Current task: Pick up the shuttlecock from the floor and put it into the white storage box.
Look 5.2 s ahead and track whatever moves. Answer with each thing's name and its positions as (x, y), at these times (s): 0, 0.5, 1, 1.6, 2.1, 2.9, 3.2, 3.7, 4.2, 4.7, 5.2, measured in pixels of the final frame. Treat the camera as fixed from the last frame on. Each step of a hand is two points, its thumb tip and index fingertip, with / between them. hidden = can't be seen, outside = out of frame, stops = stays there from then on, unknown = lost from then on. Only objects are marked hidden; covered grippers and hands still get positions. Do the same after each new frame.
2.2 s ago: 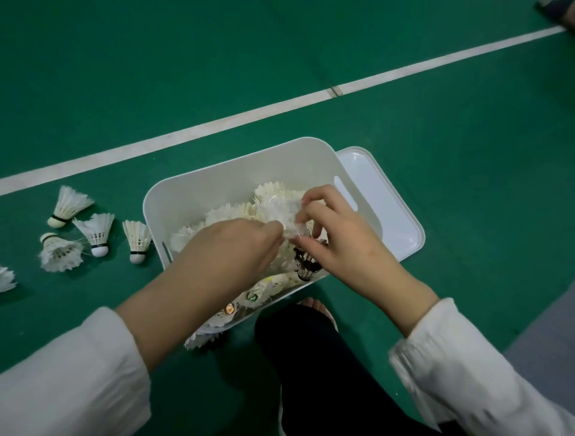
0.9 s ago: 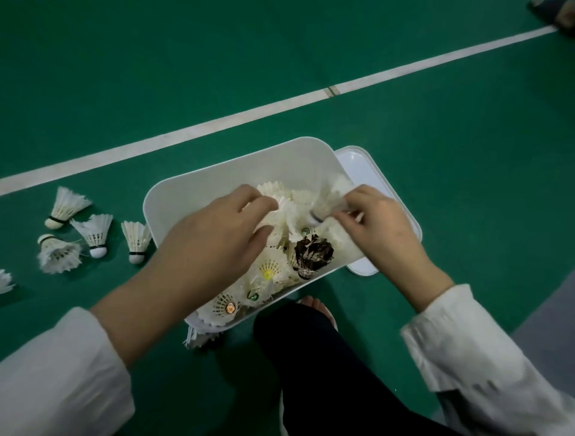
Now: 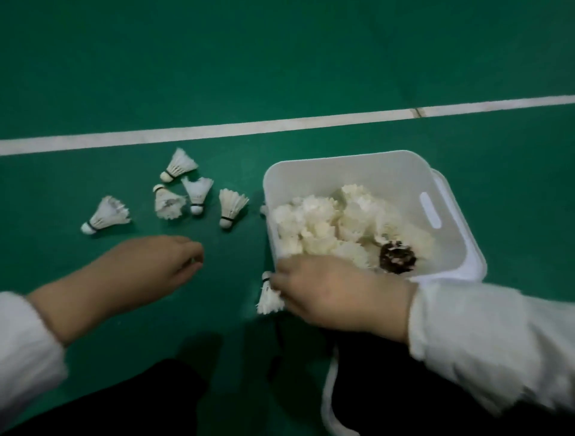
white feather shuttlecock: (269, 295) (250, 297) (196, 251) (190, 242) (191, 240) (180, 204) (296, 162) (370, 235) (359, 249) stops
white feather shuttlecock: (167, 202) (167, 202) (167, 202) (145, 185) (157, 213) (135, 190) (225, 147) (361, 185) (348, 218) (411, 188) (391, 194)
white feather shuttlecock: (107, 215) (107, 215) (107, 215) (107, 215) (107, 215) (137, 241) (211, 216) (320, 235) (323, 268) (357, 236) (348, 219)
left hand: (207, 259)/(206, 258) (174, 279)/(176, 280) (160, 218)/(182, 206) (157, 206)/(164, 184) (141, 216)/(147, 214) (126, 182)/(118, 187) (226, 155)/(217, 154) (365, 178)/(353, 181) (358, 225)/(351, 226) (399, 239)/(380, 195) (355, 236)/(345, 230)
right hand: (281, 294)/(275, 283) (264, 334)/(263, 314) (214, 246)/(206, 241) (183, 252)/(198, 251) (186, 246)/(195, 250) (179, 212)/(183, 213) (295, 178)/(298, 190) (385, 233)/(376, 232) (377, 240)/(367, 216) (421, 197)/(412, 199) (406, 190)/(399, 184)

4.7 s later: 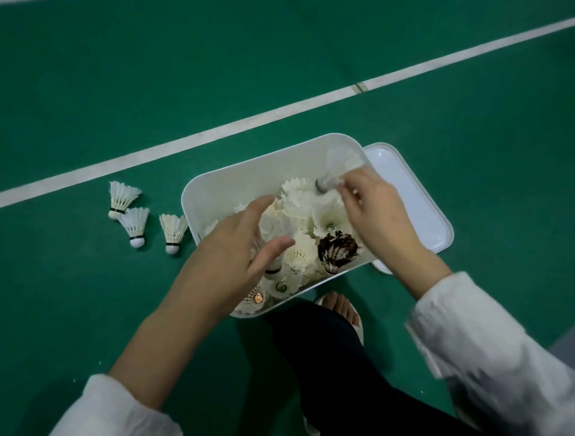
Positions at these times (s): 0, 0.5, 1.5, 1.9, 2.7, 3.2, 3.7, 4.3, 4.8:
white feather shuttlecock: (274, 241) (273, 221) (257, 213) hidden hidden hidden hidden hidden hidden
bright white feather shuttlecock: (135, 226) (135, 226) (135, 226) (135, 225) (136, 223) (130, 267) (132, 164) (244, 197) (248, 188)
cream feather shuttlecock: (172, 232) (172, 232) (172, 232) (172, 232) (165, 232) (146, 246) (226, 155) (278, 216) hidden
left hand: (294, 241)/(282, 193) (273, 242)/(264, 236) (244, 226)/(242, 227) (133, 226)/(134, 229) (124, 220)/(123, 202) (127, 252)/(119, 250) (126, 177)/(115, 185) (239, 214)/(232, 214) (245, 210)/(240, 205)
right hand: (339, 183)/(335, 186) (338, 175)/(333, 170) (352, 188)/(341, 189) (198, 202)/(193, 201) (168, 238)/(173, 213) (148, 233)/(149, 231) (235, 167)/(237, 166) (281, 229)/(278, 227) (246, 220)/(241, 204)

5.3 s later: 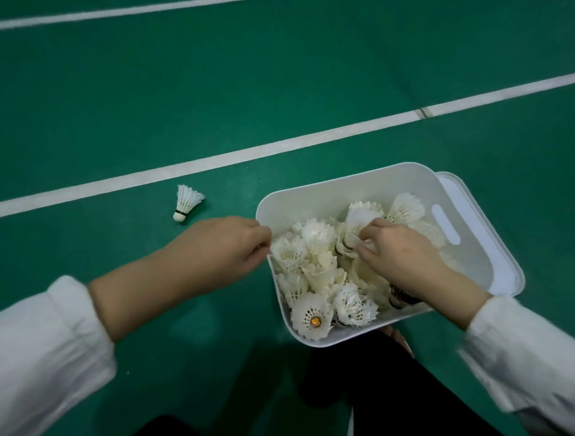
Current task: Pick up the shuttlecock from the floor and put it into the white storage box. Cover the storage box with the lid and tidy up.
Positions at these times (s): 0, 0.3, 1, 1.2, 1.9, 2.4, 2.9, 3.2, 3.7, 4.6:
white feather shuttlecock: (187, 202) (187, 202) (186, 194) (175, 190) (205, 184) (317, 263) (316, 313) (319, 319) stops
white feather shuttlecock: (260, 227) (260, 227) (254, 222) (226, 172) (318, 244) (373, 255) (366, 270) (354, 298) (363, 297) (363, 297)
left hand: (272, 242)/(267, 243) (177, 208)/(176, 213) (175, 214)/(181, 198) (176, 209)/(198, 179) (204, 187)/(195, 186) (332, 287)/(323, 295) (331, 324)/(325, 314) (316, 290)/(311, 294) (371, 264)/(360, 269) (480, 327)/(483, 313)
right hand: (354, 237)/(356, 232) (262, 190)/(265, 193) (261, 221)/(269, 219) (243, 172)/(240, 165) (319, 251)/(316, 250) (385, 256)/(386, 255) (374, 282)/(373, 284) (361, 310)/(359, 310) (433, 298)/(421, 281) (516, 323)/(499, 305)

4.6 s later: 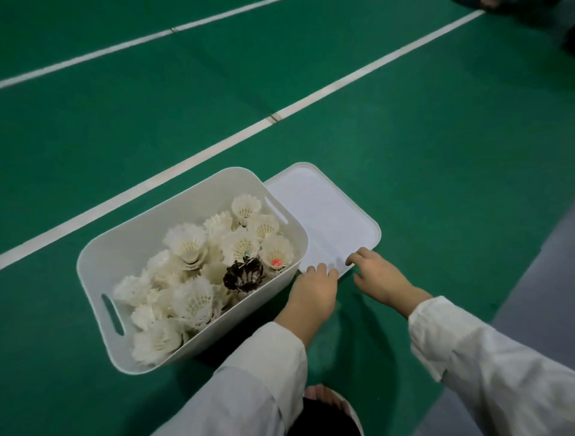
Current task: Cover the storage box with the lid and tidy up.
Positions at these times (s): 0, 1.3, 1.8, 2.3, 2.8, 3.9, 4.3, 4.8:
white box lid: (325, 218) (278, 156) (202, 244) (205, 249) (205, 255) (215, 263) (212, 255) (212, 259)
left hand: (324, 287)/(328, 273) (216, 173)/(206, 166) (99, 320)/(109, 357) (102, 311)/(108, 310) (103, 322)/(107, 325) (79, 240)/(78, 233) (73, 233)/(81, 230) (81, 244)/(92, 239)
right hand: (359, 271)/(348, 261) (268, 180)/(264, 154) (238, 210)/(257, 188) (281, 216)/(296, 210) (283, 216)/(293, 214) (220, 161)/(233, 164) (227, 159)/(254, 170) (222, 163)/(243, 171)

